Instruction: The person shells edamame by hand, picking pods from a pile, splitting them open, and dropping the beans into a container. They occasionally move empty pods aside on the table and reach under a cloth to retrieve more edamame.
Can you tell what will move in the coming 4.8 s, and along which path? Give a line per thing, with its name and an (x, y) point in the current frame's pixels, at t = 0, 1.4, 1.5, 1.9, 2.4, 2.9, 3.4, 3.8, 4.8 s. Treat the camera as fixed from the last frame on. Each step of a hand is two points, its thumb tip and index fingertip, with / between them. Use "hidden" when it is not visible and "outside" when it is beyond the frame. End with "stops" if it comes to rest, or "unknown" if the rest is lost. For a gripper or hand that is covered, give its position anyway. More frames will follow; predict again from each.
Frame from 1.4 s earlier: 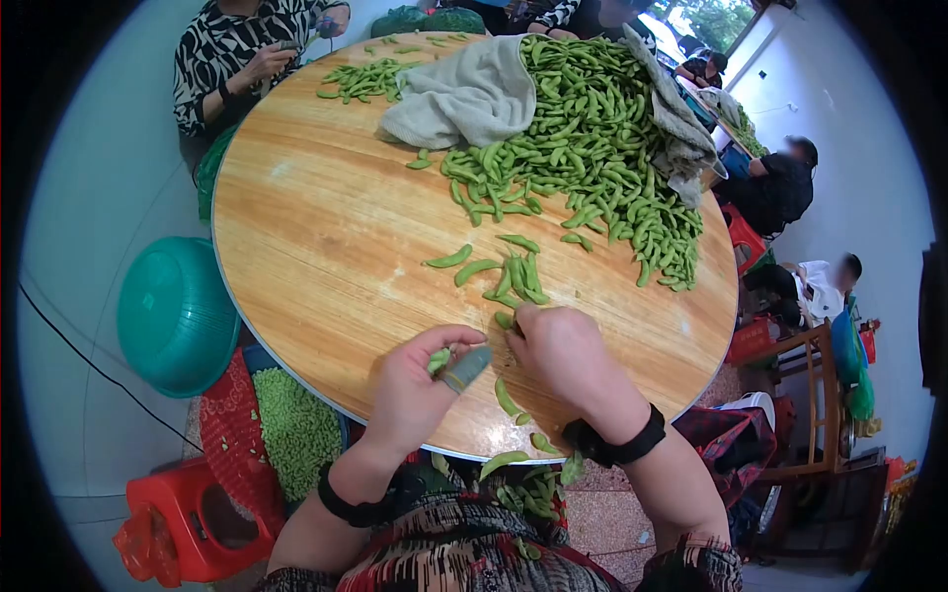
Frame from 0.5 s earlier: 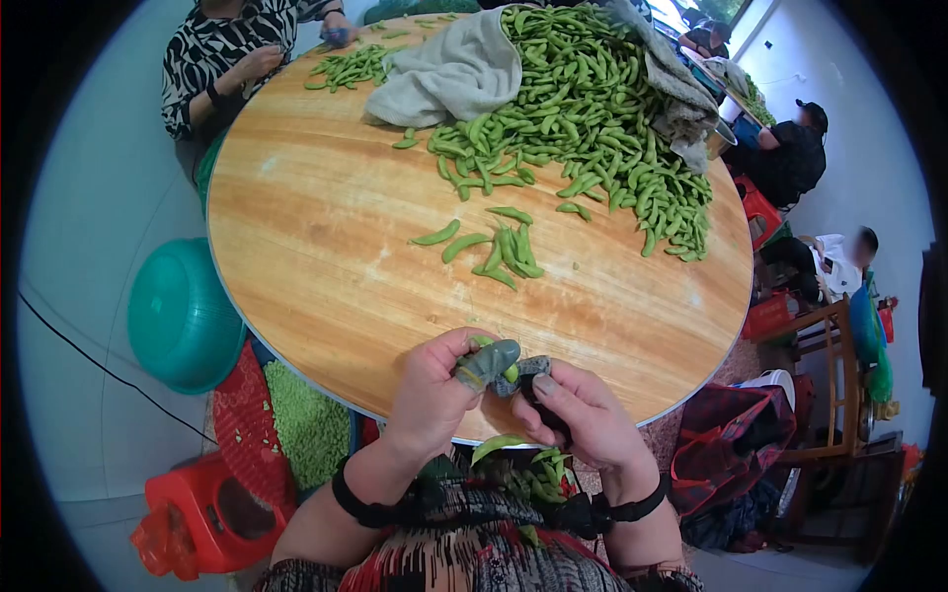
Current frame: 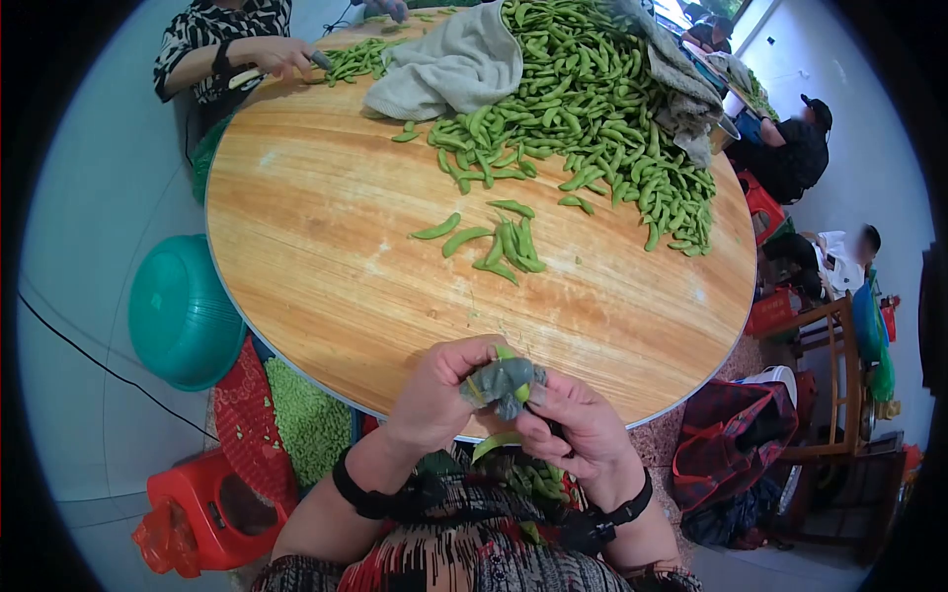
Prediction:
small black-handled shelling blade: (547, 423) hidden hidden (580, 352) (556, 303) (556, 395) (557, 300) (555, 241) (566, 405)
green edamame pod: (514, 374) (528, 396) (528, 393) (526, 382) (526, 296) (522, 360) (510, 356) hidden hidden
green edamame pod: (526, 238) (526, 238) (526, 238) (526, 238) (526, 238) (526, 238) (526, 238) (526, 238) (523, 360)
left hand: (520, 385)/(517, 382) (510, 410)/(547, 363) (515, 408)/(546, 374) (503, 361)/(506, 344) (490, 338)/(501, 320) (507, 354)/(518, 338) (517, 377)/(514, 349) (476, 355)/(494, 335) (510, 356)/(518, 351)
right hand: (537, 386)/(525, 402) (543, 382)/(535, 387) (551, 378)/(543, 383) (550, 366)/(544, 370) (542, 310)/(559, 299) (545, 365)/(539, 393) (530, 368)/(519, 383) (547, 244)/(560, 236) (554, 376)/(542, 400)

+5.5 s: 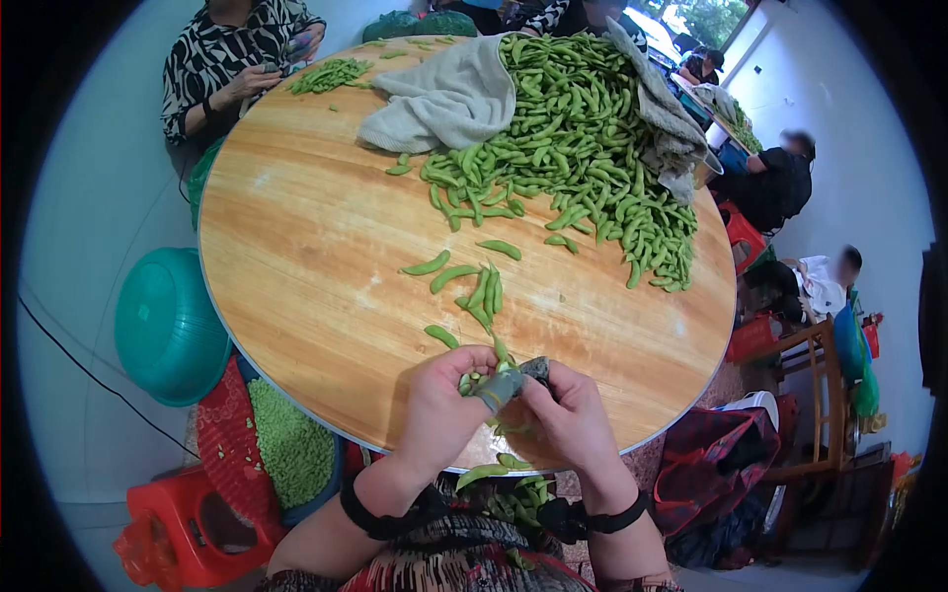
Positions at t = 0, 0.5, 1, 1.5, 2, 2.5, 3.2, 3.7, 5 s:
small black-handled shelling blade: (542, 380) (556, 377) hidden hidden hidden (456, 337) (543, 434) (532, 436) (503, 428)
green edamame pod: (504, 357) (516, 378) (507, 371) (511, 415) (517, 467) hidden hidden hidden hidden
green edamame pod: (441, 336) (441, 336) (441, 336) (441, 336) (441, 336) (438, 344) (501, 378) (500, 397) (475, 471)
left hand: (505, 384)/(506, 362) (506, 393)/(525, 354) (517, 395)/(510, 331) (515, 434)/(542, 402) (402, 431)/(409, 404) (244, 411)/(235, 395) (493, 398)/(493, 374) (483, 393)/(494, 405) (432, 469)/(445, 458)
right hand: (520, 382)/(519, 395) (528, 384)/(528, 375) (529, 374)/(526, 379) (535, 388)/(532, 396) (539, 426)/(527, 431) (455, 353)/(474, 344) (538, 402)/(528, 430) (525, 408)/(514, 423) (497, 426)/(489, 434)

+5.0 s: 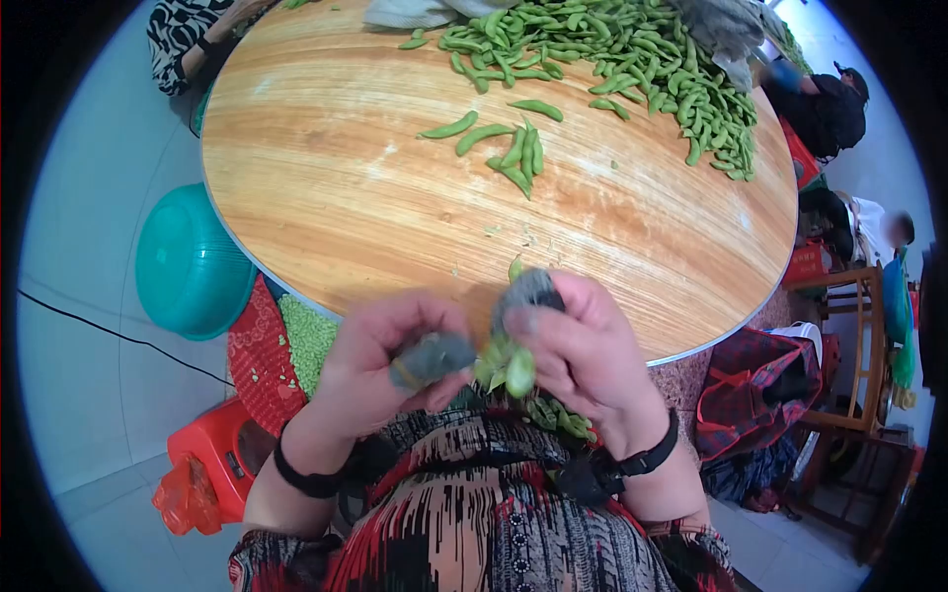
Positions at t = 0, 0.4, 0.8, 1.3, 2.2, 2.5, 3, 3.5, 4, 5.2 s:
small black-handled shelling blade: (545, 302) (592, 297) (578, 143) (633, 181) hidden hidden hidden (572, 276) (589, 297) (552, 268)
green edamame pod: (538, 151) (538, 151) (538, 151) (565, 171) (535, 230) (531, 195) (537, 239) (526, 227) (528, 235) hidden
left hand: (447, 361)/(468, 346) (414, 388)/(405, 377) (314, 377)/(316, 369) (477, 219)/(494, 182) (550, 232)/(561, 208) (544, 233)/(540, 190) (544, 211)/(529, 144) (527, 228)/(541, 205) (537, 244)/(550, 224) (518, 267)/(528, 249)
right hand: (537, 298)/(527, 310) (561, 310)/(539, 300) (569, 165)/(589, 156) (606, 196)/(608, 215) (562, 245)/(556, 271) (561, 231)/(560, 248) (580, 230)/(562, 239) (566, 245)/(564, 287) (579, 250)/(569, 284) (549, 279)/(566, 286)

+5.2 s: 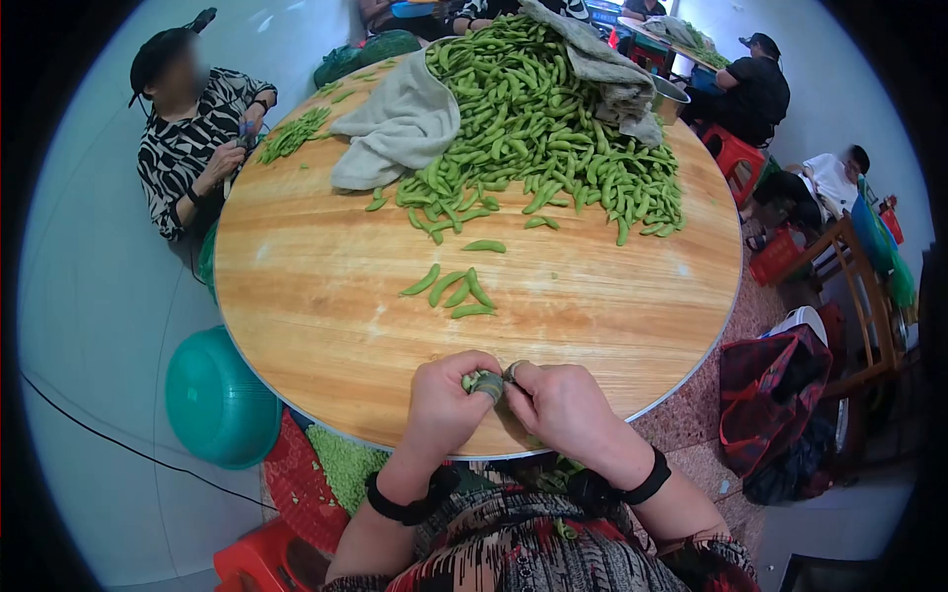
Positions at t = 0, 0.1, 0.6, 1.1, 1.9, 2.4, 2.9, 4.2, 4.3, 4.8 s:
small black-handled shelling blade: (512, 380) (510, 381) (535, 367) (529, 370) (517, 376) (537, 410) (552, 402) (507, 290) (517, 305) (528, 388)
green edamame pod: (470, 311) (470, 311) (470, 311) (470, 311) (489, 358) (503, 393) (496, 377) hidden hidden hidden
green edamame pod: (478, 289) (478, 289) (478, 289) (478, 289) (478, 289) (478, 289) (478, 289) (474, 292) (483, 319) (485, 363)
handful of shelled beans: (470, 382) (464, 379) hidden hidden hidden hidden (472, 381) (434, 375) (454, 368) (450, 367)
left hand: (491, 384)/(495, 369) (486, 379)/(493, 368) (494, 386)/(498, 360) (472, 406)/(476, 390) (480, 377)/(484, 357) (484, 381)/(492, 369) (505, 391)/(503, 353) (432, 341)/(443, 330) (448, 344)/(459, 321) (477, 355)/(466, 360)
right hand: (511, 390)/(527, 390) (506, 389)/(522, 389) (527, 366)/(541, 363) (480, 328)/(509, 334) (497, 380)/(501, 396) (520, 380)/(517, 405) (534, 374)/(532, 398) (494, 301)/(505, 293) (497, 321)/(506, 332) (514, 372)/(526, 400)

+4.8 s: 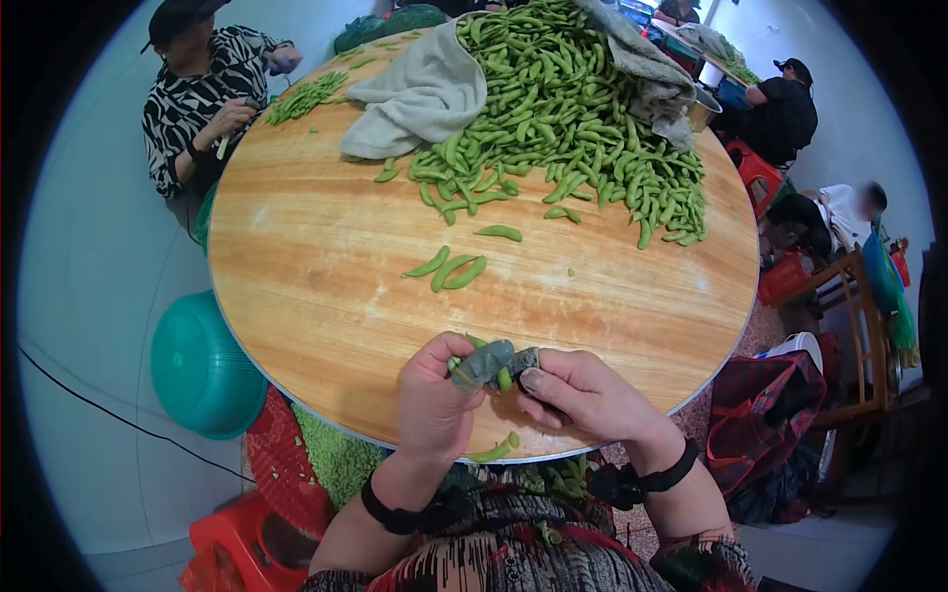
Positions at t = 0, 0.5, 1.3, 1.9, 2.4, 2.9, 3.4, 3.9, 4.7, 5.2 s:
small black-handled shelling blade: (539, 397) (546, 419) (520, 330) (527, 326) (577, 311) (547, 304) (520, 297) (498, 292) (535, 408) (550, 399)
green edamame pod: (493, 363) (502, 395) (464, 320) (485, 320) (533, 293) (519, 437) (483, 386) hidden hidden hidden
green edamame pod: (467, 275) (467, 275) (467, 275) (467, 275) (467, 275) (467, 275) (467, 275) (477, 284) (488, 359) (491, 349)
handful of shelled beans: (455, 364) hidden hidden (467, 358) (458, 362) (449, 365) (438, 369) (442, 375) (449, 384) (464, 382)
left hand: (487, 354)/(474, 359) (490, 373)/(498, 371) (478, 332)/(480, 314) (475, 334)/(491, 305) (491, 351)/(502, 322) (501, 398)/(501, 398) (477, 381)/(475, 352) (462, 388)/(480, 354) (489, 371)/(485, 361) (509, 376)/(500, 349)
right hand: (526, 377)/(535, 408) (521, 388)/(526, 417) (495, 333)/(513, 336) (506, 322)/(520, 326) (555, 307)/(566, 306) (530, 424)/(527, 426) (501, 359)/(513, 379) (500, 303)/(512, 289) (523, 390)/(525, 414) (527, 370)/(524, 388)

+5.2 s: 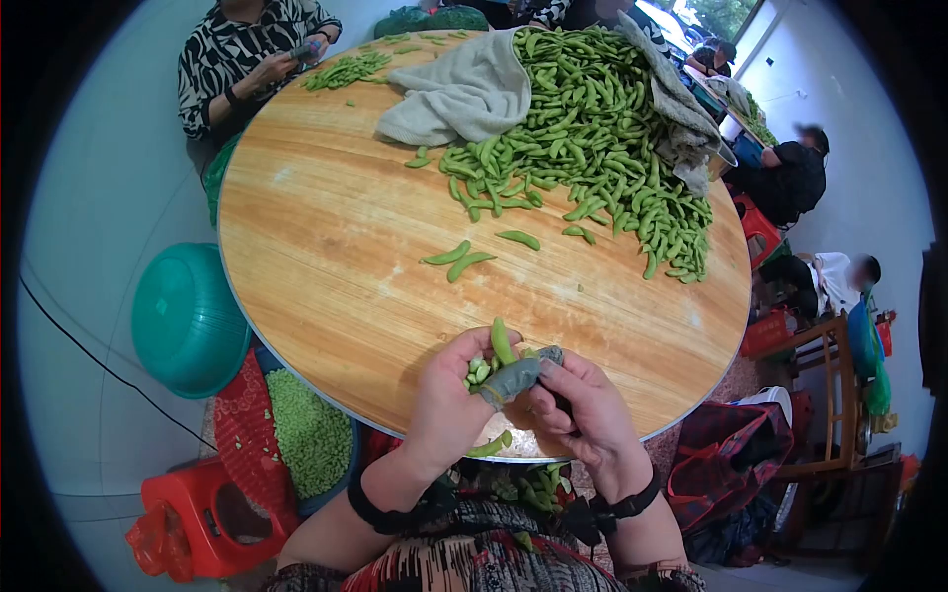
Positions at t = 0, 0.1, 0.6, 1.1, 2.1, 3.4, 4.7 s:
small black-handled shelling blade: (557, 398) (552, 403) (563, 357) (582, 361) hidden hidden (539, 352)
green edamame pod: (502, 345) (499, 340) (530, 391) (539, 331) (504, 355) (523, 356) hidden
green edamame pod: (468, 262) (468, 262) (468, 262) (468, 262) (468, 262) (468, 262) (508, 364)
left hand: (524, 369)/(518, 344) (517, 369)/(509, 325) (529, 393)/(532, 336) (507, 354)/(518, 321) (499, 370)/(510, 358) (506, 376)/(522, 371) (496, 377)/(512, 339)
right hand: (539, 367)/(534, 384) (543, 364)/(532, 377) (536, 374)/(530, 367) (552, 354)/(562, 345) (529, 375)/(525, 396) (544, 385)/(537, 407) (514, 370)/(523, 371)

